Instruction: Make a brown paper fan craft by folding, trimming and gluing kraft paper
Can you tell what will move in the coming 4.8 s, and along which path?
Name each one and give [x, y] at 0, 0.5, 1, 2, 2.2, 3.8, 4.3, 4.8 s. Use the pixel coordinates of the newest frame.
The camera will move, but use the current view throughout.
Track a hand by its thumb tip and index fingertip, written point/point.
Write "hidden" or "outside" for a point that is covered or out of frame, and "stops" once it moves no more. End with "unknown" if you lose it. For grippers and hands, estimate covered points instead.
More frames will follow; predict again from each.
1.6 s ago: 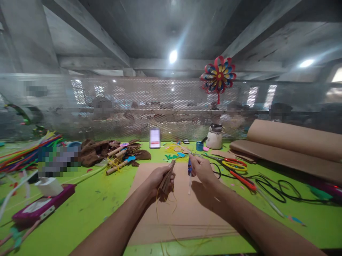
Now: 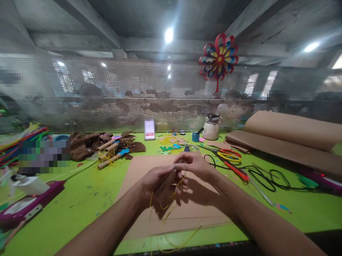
folded brown paper fan: [166, 185] [173, 189] [167, 189] [154, 160] [156, 160] [137, 161] [145, 158] [148, 163]
yellow string: [167, 217] [159, 229] [173, 207] [156, 227] [155, 223] [163, 200] [157, 201] [150, 205]
left hand: [175, 168]/[182, 178] [178, 175]/[184, 175] [176, 171]/[178, 175] [163, 155]/[162, 156] [161, 152]/[165, 154] [135, 147]/[135, 147] [150, 147]/[153, 145] [154, 149]/[157, 151]
right hand: [176, 167]/[175, 166] [179, 166]/[174, 159] [177, 163]/[173, 154] [216, 128]/[210, 125] [216, 130]/[214, 126] unknown

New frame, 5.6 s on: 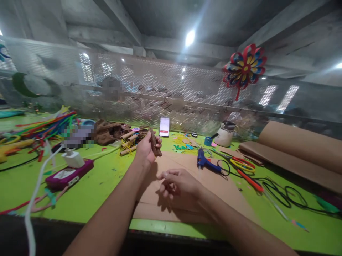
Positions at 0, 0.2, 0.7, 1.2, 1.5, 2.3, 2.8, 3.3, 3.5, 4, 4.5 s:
folded brown paper fan: [154, 144] [156, 147] [163, 149] [172, 151] [173, 150] [167, 157] [162, 155] [162, 153] [164, 153] [162, 153] [164, 155]
yellow string: [160, 178] [162, 182] [164, 183] hidden hidden [170, 172] [167, 185] [173, 194] [173, 182] [167, 180] [169, 184]
left hand: [151, 131]/[156, 133] [151, 130]/[156, 134] [159, 133]/[164, 138] [167, 137]/[174, 142] [173, 143]/[175, 146] [165, 145]/[168, 147] [161, 143]/[162, 147] [159, 142]/[162, 144] [160, 142]/[163, 144] [163, 145]/[165, 148] [167, 144]/[170, 146]
right hand: [161, 172]/[160, 179] [164, 173]/[163, 183] [172, 164]/[173, 161] [175, 161]/[172, 161] [178, 163]/[174, 160] [177, 176]/[175, 183] [169, 190]/[171, 205] [212, 173]/[209, 170] [190, 174]/[185, 176] [169, 179]/[168, 185] [169, 184]/[169, 191]

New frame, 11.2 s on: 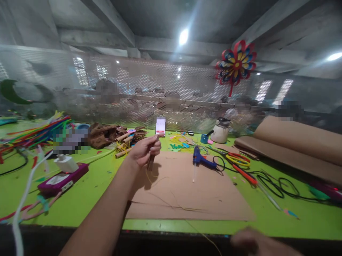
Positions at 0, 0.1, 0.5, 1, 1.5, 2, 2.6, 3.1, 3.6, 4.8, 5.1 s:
folded brown paper fan: [152, 156] [152, 160] [163, 173] [166, 175] [164, 176] [166, 175] [165, 177] [169, 178] [170, 181] [164, 173] [163, 162]
yellow string: [159, 197] [156, 197] [177, 197] [201, 150] [201, 149] [208, 151] [208, 156] [208, 152] [216, 150] [151, 200] [164, 193]
left hand: [157, 139]/[163, 136] [161, 139]/[168, 136] [178, 161]/[188, 158] [188, 165]/[192, 169] [188, 164]/[192, 169] [190, 166]/[193, 173] [190, 166]/[194, 172] [193, 166]/[197, 172] [194, 168]/[199, 173] [179, 154]/[182, 155] [165, 143]/[164, 142]

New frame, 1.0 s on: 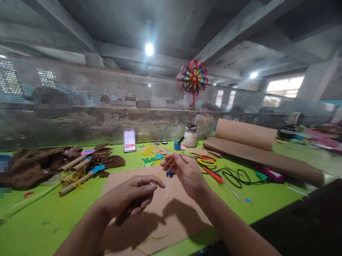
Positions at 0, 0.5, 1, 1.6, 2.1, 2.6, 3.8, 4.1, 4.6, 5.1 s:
folded brown paper fan: [131, 208] [129, 210] [132, 209] [130, 212] [135, 211] [138, 214] [130, 204] [131, 188] [128, 182] [126, 185]
yellow string: [169, 166] [170, 165] [176, 166] [177, 172] [177, 167] [187, 161] [116, 247] [134, 230] [133, 236] [150, 253]
left hand: [157, 187]/[163, 189] [157, 186]/[163, 190] [159, 188]/[165, 194] [160, 188]/[166, 192] [162, 188]/[169, 192] [165, 189]/[171, 192] [148, 175]/[151, 175] [132, 164]/[131, 164] [123, 163]/[121, 163] [119, 167]/[118, 164]
right hand: [175, 154]/[166, 159] [179, 149]/[170, 153] [190, 145]/[186, 151] [194, 145]/[193, 149] [196, 132]/[199, 136] [208, 125]/[206, 126] [189, 123]/[187, 123] [171, 151]/[175, 151] [125, 198]/[126, 205] [127, 211]/[130, 223]

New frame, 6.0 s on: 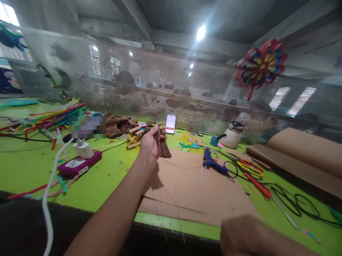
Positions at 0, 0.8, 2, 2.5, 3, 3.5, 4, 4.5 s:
folded brown paper fan: [162, 144] [179, 148] [185, 181] [202, 183] [198, 179] [194, 177] [197, 176] [197, 176]
yellow string: [171, 199] [204, 204] [155, 186] [238, 233] [217, 191] [211, 185] [213, 184] [214, 184]
left hand: [158, 127]/[161, 123] [155, 121]/[160, 118] unknown
right hand: [226, 243]/outside [185, 164]/[187, 174] [207, 190]/[206, 196] [207, 187]/[207, 188] [212, 164]/[212, 160] [217, 162]/[213, 155] [253, 152]/[254, 149] [262, 158]/[265, 156]

